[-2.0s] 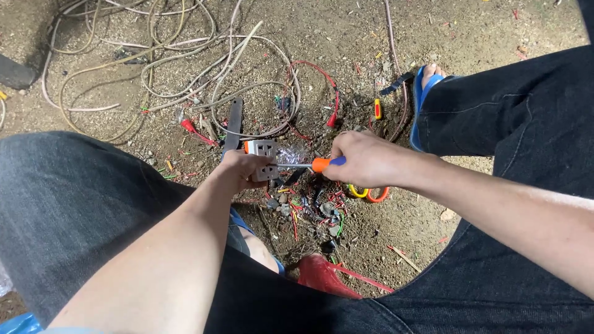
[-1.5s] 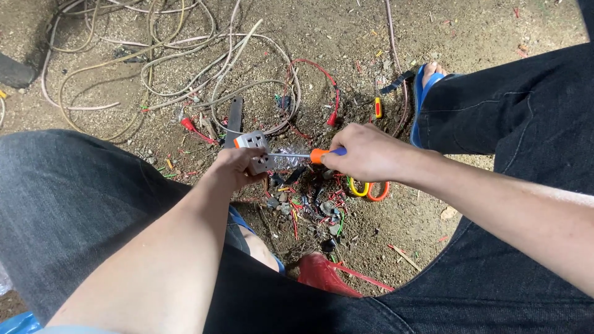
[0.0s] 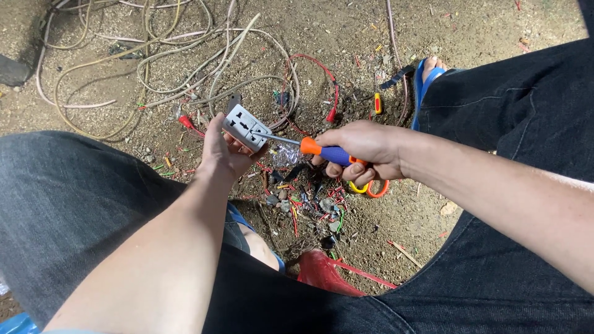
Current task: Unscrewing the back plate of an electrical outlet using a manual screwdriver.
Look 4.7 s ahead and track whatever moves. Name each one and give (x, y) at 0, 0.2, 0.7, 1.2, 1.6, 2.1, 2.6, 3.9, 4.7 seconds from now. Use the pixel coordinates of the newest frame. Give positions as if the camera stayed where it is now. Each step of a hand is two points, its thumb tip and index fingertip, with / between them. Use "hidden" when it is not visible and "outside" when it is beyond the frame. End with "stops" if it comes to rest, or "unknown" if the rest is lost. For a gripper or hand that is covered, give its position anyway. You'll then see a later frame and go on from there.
white and orange outlet adapter: (246, 129) (248, 130) (259, 143) (260, 148) (261, 149) (260, 149) (263, 153) stops
orange and blue screwdriver: (312, 147) (314, 147) (321, 154) (320, 159) (321, 158) (320, 161) (318, 165) (322, 169) (325, 170)
left hand: (221, 116)/(240, 125) (227, 109)/(242, 120) (254, 112)/(252, 133) (253, 121)/(249, 142) (253, 122)/(247, 144) (252, 122)/(248, 144) (255, 125)/(251, 144) (257, 128)/(253, 145) (259, 128)/(254, 144)
right hand: (320, 139)/(319, 161) (324, 140)/(323, 161) (330, 154)/(335, 155) (332, 159)/(339, 167) (334, 156)/(339, 163) (327, 166)/(335, 167) (327, 163)/(332, 174) (331, 175)/(339, 181) (335, 177)/(340, 179)

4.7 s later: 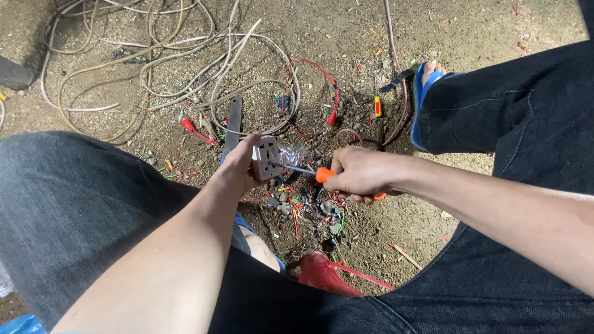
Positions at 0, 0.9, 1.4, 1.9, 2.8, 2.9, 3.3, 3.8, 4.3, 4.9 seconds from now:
orange and blue screwdriver: (325, 174) (323, 175) (324, 175) (323, 178) (324, 179) (322, 178) (317, 163) (317, 168) (316, 165) (321, 171)
left hand: (260, 132)/(255, 149) (256, 131)/(252, 149) (258, 130)/(255, 147) (260, 130)/(254, 148) (261, 126)/(256, 144) (262, 125)/(259, 144) (267, 152)/(251, 155) (266, 158)/(252, 156) stops
right hand: (335, 182)/(340, 184) (334, 183)/(339, 181) (329, 183)/(338, 189) (329, 175)/(338, 190) (332, 184)/(338, 187) (328, 182)/(338, 186) (324, 158)/(323, 179) (330, 173)/(330, 173) (332, 164)/(337, 176) (333, 181)/(340, 181)

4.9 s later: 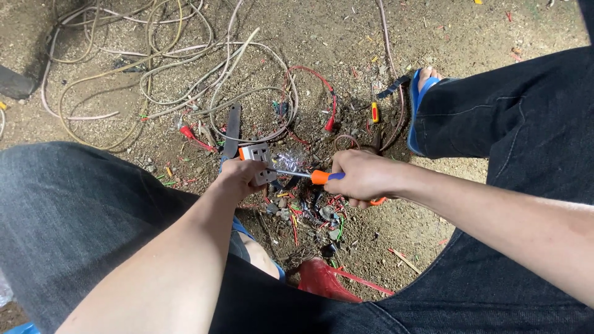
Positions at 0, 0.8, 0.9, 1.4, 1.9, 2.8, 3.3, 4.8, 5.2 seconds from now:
white and orange outlet adapter: (259, 161) (261, 161) (261, 162) (257, 157) (252, 148) (252, 149) (247, 142) (252, 146) (257, 146)
orange and blue screwdriver: (320, 177) (321, 180) (321, 180) (319, 177) (312, 171) (319, 154) (318, 145) (313, 166) (315, 165)
left hand: (266, 166)/(252, 161) (268, 165)/(254, 164) (268, 165)/(254, 164) (265, 160)/(252, 161) (231, 131)/(247, 141) (231, 134)/(246, 142) (223, 137)/(240, 139) (230, 133)/(248, 141) (239, 127)/(252, 137)
right hand: (332, 187)/(340, 188) (332, 189)/(337, 190) (334, 189)/(339, 185) (331, 185)/(338, 191) (318, 167)/(322, 184) (334, 162)/(326, 148) (328, 156)/(323, 148) (320, 167)/(321, 183) (322, 161)/(318, 181)

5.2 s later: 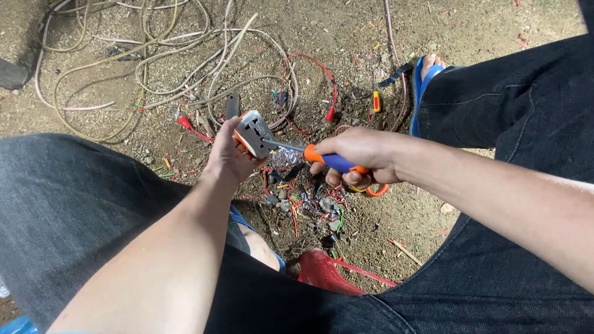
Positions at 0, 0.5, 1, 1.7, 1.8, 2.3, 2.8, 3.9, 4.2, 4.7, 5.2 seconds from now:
white and orange outlet adapter: (254, 135) (260, 140) (263, 143) (266, 146) (266, 146) (267, 149) stops
orange and blue screwdriver: (314, 153) (324, 153) (329, 160) (326, 165) (325, 166) (326, 169) (327, 171) (327, 171) (327, 170) (331, 172) (334, 171)
left hand: (236, 115)/(250, 126) (250, 117)/(252, 130) (252, 119)/(252, 133) (256, 122)/(252, 136) (256, 122)/(252, 137) (256, 124)/(252, 137) (256, 125)/(254, 139) (258, 126)/(253, 139) (258, 124)/(255, 137) (259, 124)/(258, 138) (260, 124)/(260, 139)
right hand: (321, 148)/(317, 170) (330, 160)/(333, 159) (337, 163)/(344, 165) (332, 166)/(343, 174) (337, 166)/(343, 177) (336, 170)/(342, 176) (335, 178)/(342, 178) (329, 177)/(344, 189) (334, 173)/(343, 179) (335, 176)/(345, 184) (341, 179)/(349, 184)

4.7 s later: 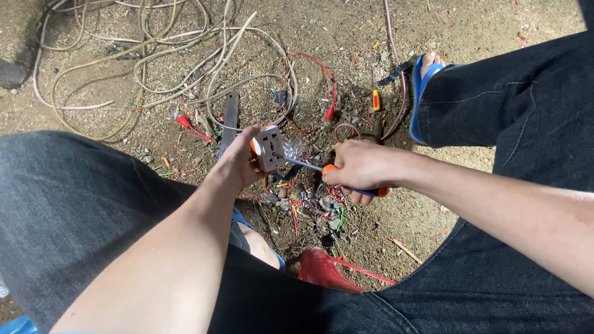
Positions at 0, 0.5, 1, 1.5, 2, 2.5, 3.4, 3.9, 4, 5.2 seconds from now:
white and orange outlet adapter: (268, 148) (270, 148) (270, 146) (265, 144) (262, 141) (263, 142) (257, 139) (255, 134) (255, 134) (264, 154)
orange and blue screwdriver: (330, 172) (334, 170) (330, 172) (328, 171) (321, 171) (328, 167) (320, 168) (312, 165) (312, 165) (322, 168)
left hand: (259, 123)/(257, 138) (260, 123)/(260, 139) (260, 118)/(261, 135) (276, 149)/(263, 140) (272, 146)/(259, 139) (274, 148)/(261, 140) (268, 142)/(255, 140) (266, 132)/(254, 137) (266, 131)/(255, 136) (271, 157)/(260, 152)
right hand: (335, 176)/(344, 183) (341, 178)/(348, 183) (332, 181)/(346, 198) (326, 175)/(341, 187) (322, 174)/(334, 187) (334, 171)/(334, 165) (324, 177)/(333, 185) (317, 169)/(319, 179) (317, 168)/(319, 180) (326, 170)/(334, 170)

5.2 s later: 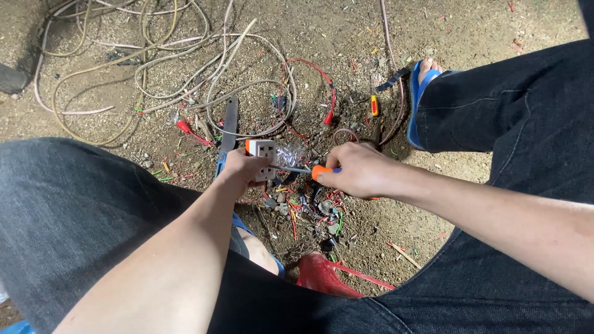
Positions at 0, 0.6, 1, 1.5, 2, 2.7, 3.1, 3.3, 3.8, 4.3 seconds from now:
white and orange outlet adapter: (263, 158) (261, 159) (264, 160) (266, 160) (267, 160) (268, 155) (262, 149) (259, 144) (249, 134) (255, 130)
orange and blue screwdriver: (320, 173) (316, 178) (322, 178) (323, 180) (321, 183) (324, 186) (315, 179) (312, 173) (315, 151) (322, 140)
left hand: (270, 161)/(259, 156) (270, 161)/(257, 157) (271, 162)/(259, 156) (273, 161)/(260, 157) (274, 161)/(262, 157) (266, 126)/(260, 145) (247, 132)/(256, 142) (234, 130)/(253, 138) (228, 125)/(245, 128) (234, 122)/(253, 125)
right hand: (324, 175)/(332, 174) (327, 180)/(336, 186) (330, 185)/(336, 180) (327, 189)/(337, 187) (328, 190)/(337, 195) (329, 192)/(337, 203) (316, 187)/(321, 193) (312, 181)/(318, 186) (312, 156)/(317, 164) (314, 145)/(322, 152)

